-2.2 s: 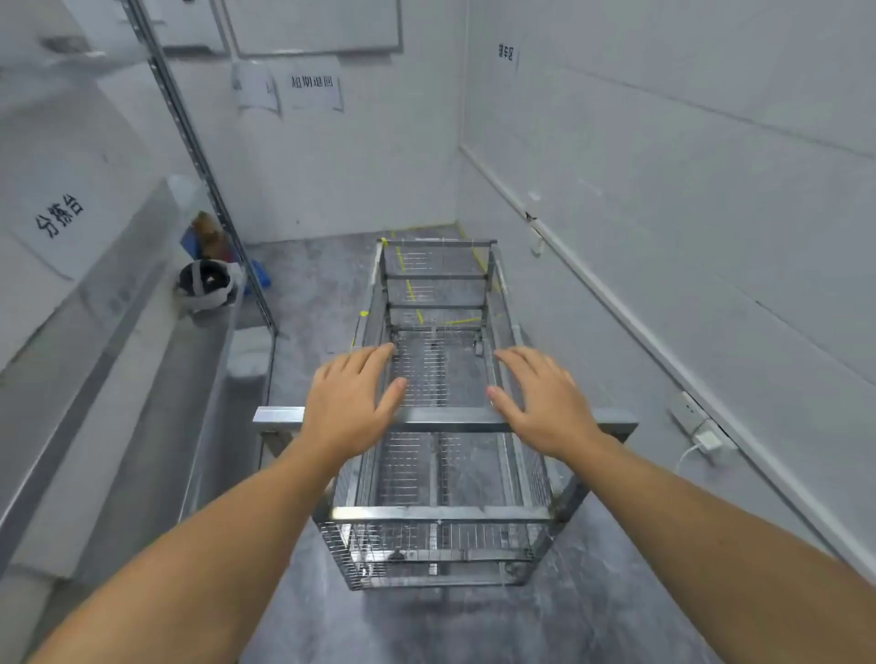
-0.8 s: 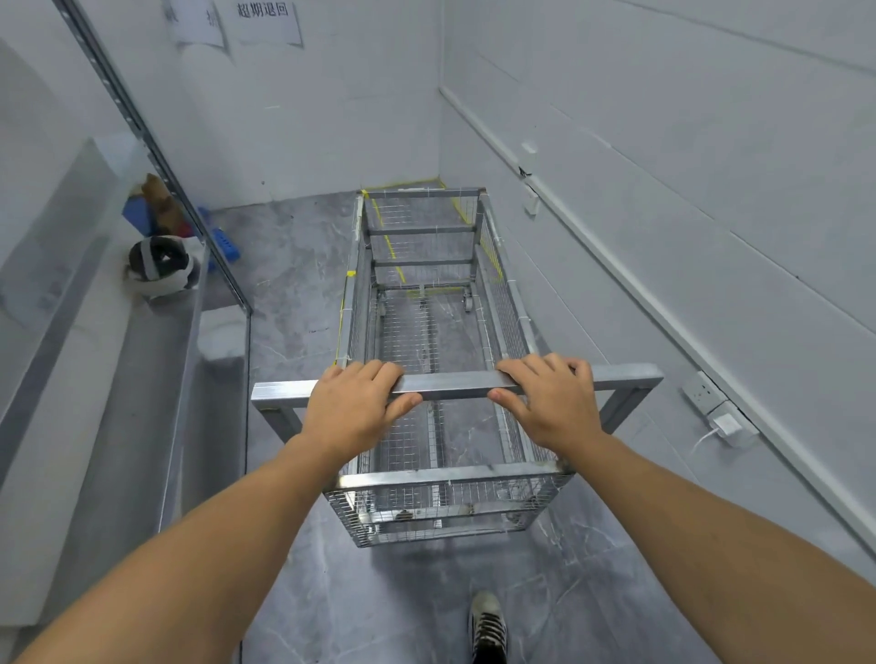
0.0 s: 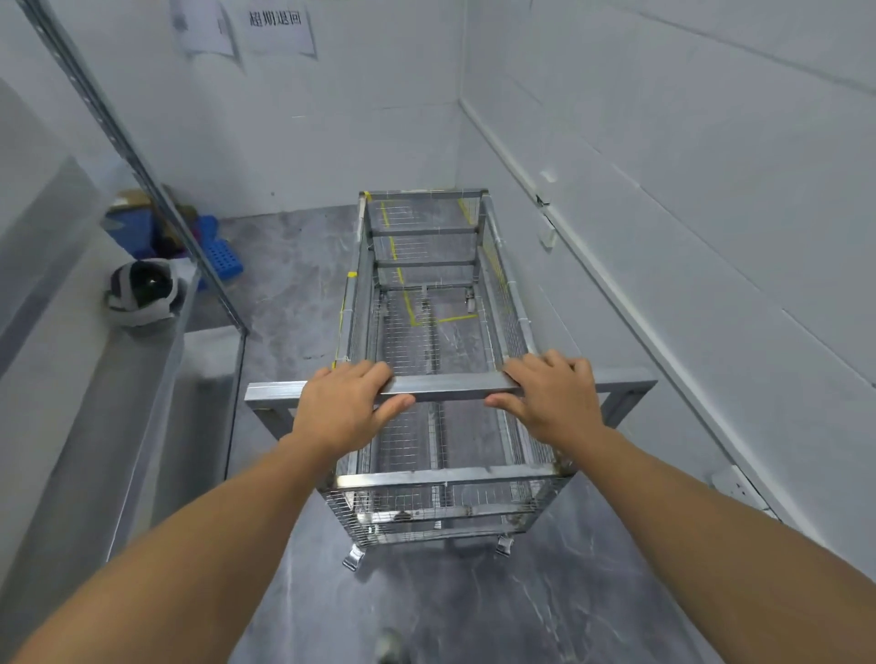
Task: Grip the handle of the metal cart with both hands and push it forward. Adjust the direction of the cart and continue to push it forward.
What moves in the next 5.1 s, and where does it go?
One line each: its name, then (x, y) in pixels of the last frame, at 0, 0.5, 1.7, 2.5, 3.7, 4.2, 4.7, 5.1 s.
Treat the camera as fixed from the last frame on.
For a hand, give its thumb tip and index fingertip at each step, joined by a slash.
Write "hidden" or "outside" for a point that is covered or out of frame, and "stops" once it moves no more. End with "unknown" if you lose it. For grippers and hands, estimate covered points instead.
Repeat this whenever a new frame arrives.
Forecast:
metal wire-mesh cart: (434, 360) (407, 272) (405, 141) (400, 99) (422, 93) (410, 90) stops
left hand: (410, 395)/(382, 392) (372, 296)/(351, 297) (387, 156)/(375, 159) (391, 109)/(381, 117) (404, 101)/(394, 108) stops
right hand: (486, 396)/(511, 385) (432, 303)/(455, 297) (425, 157)/(440, 163) (422, 112)/(435, 119) (435, 104)/(446, 109) stops

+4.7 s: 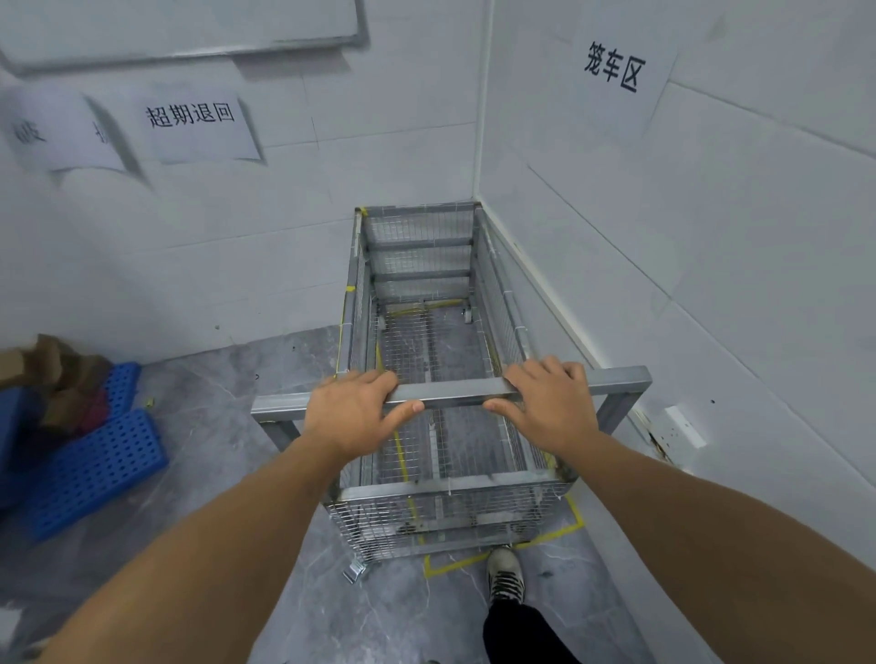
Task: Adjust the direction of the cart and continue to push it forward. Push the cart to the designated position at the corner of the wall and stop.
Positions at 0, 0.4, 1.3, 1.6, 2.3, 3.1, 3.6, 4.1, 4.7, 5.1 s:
metal wire-mesh cart: (434, 370) (441, 376) (448, 376) (424, 378) (414, 373) (421, 370) (424, 367) (420, 368) (405, 367) (391, 367)
left hand: (418, 398)/(390, 399) (418, 400)/(390, 401) (421, 400)/(387, 400) (395, 409)/(383, 387) (364, 407)/(334, 402) (355, 406)/(328, 400) (358, 410)/(328, 403) (357, 409)/(329, 403) (350, 412)/(336, 398) (324, 412)/(322, 394)
right hand: (487, 397)/(511, 391) (487, 396)/(509, 390) (484, 399)/(509, 386) (452, 398)/(474, 390) (453, 395)/(475, 389) (404, 403)/(419, 388) (406, 404)/(423, 390) (404, 403)/(423, 389) (410, 405)/(423, 384) (422, 406)/(449, 388)

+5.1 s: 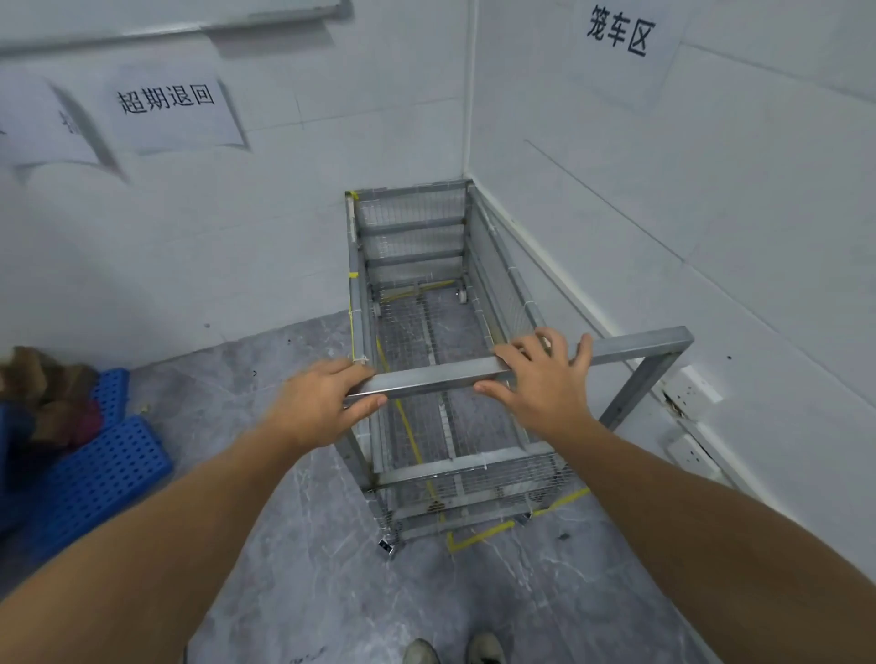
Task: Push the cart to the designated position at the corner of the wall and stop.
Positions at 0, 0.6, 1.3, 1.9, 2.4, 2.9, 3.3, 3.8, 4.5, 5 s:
metal wire-mesh cart: (441, 346) (459, 342) (533, 320) (559, 301) (548, 307) (555, 304) (594, 295) (611, 293) (607, 295) (608, 307)
left hand: (382, 395)/(372, 379) (396, 389)/(382, 376) (497, 362)/(467, 357) (542, 340)/(507, 341) (545, 346)/(517, 340) (575, 335)/(544, 333) (581, 334)/(547, 337) (588, 329)/(545, 335) (579, 330)/(540, 336) (586, 327)/(542, 337)
right hand: (477, 382)/(497, 363) (495, 372)/(510, 357) (581, 339)/(582, 329) (614, 316)/(616, 308) (613, 320)/(610, 308) (612, 319)/(610, 305) (628, 315)/(617, 304) (636, 312)/(624, 300) (650, 305)/(643, 297) (648, 307)/(645, 300)

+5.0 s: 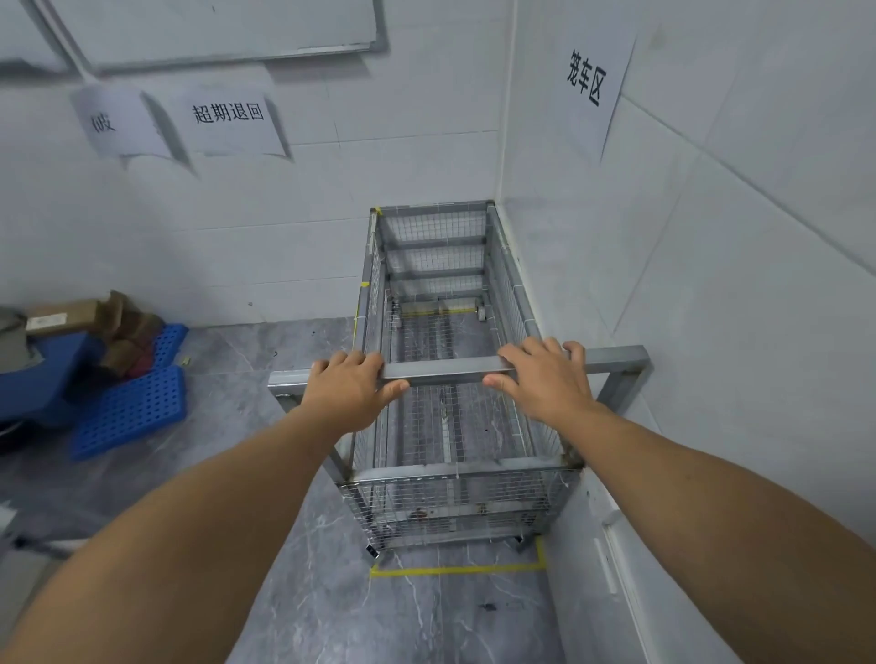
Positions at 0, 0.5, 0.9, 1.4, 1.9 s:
metal wire-mesh cart: (448, 363) (435, 368) (440, 359) (445, 364) (442, 383)
left hand: (405, 378)/(375, 377) (400, 390)/(387, 354) (393, 374)/(386, 368) (395, 373)/(385, 366) (407, 360)/(394, 337)
right hand: (485, 373)/(504, 365) (489, 371)/(504, 364) (517, 367)/(539, 366) (519, 367)/(537, 367) (510, 365)/(521, 341)

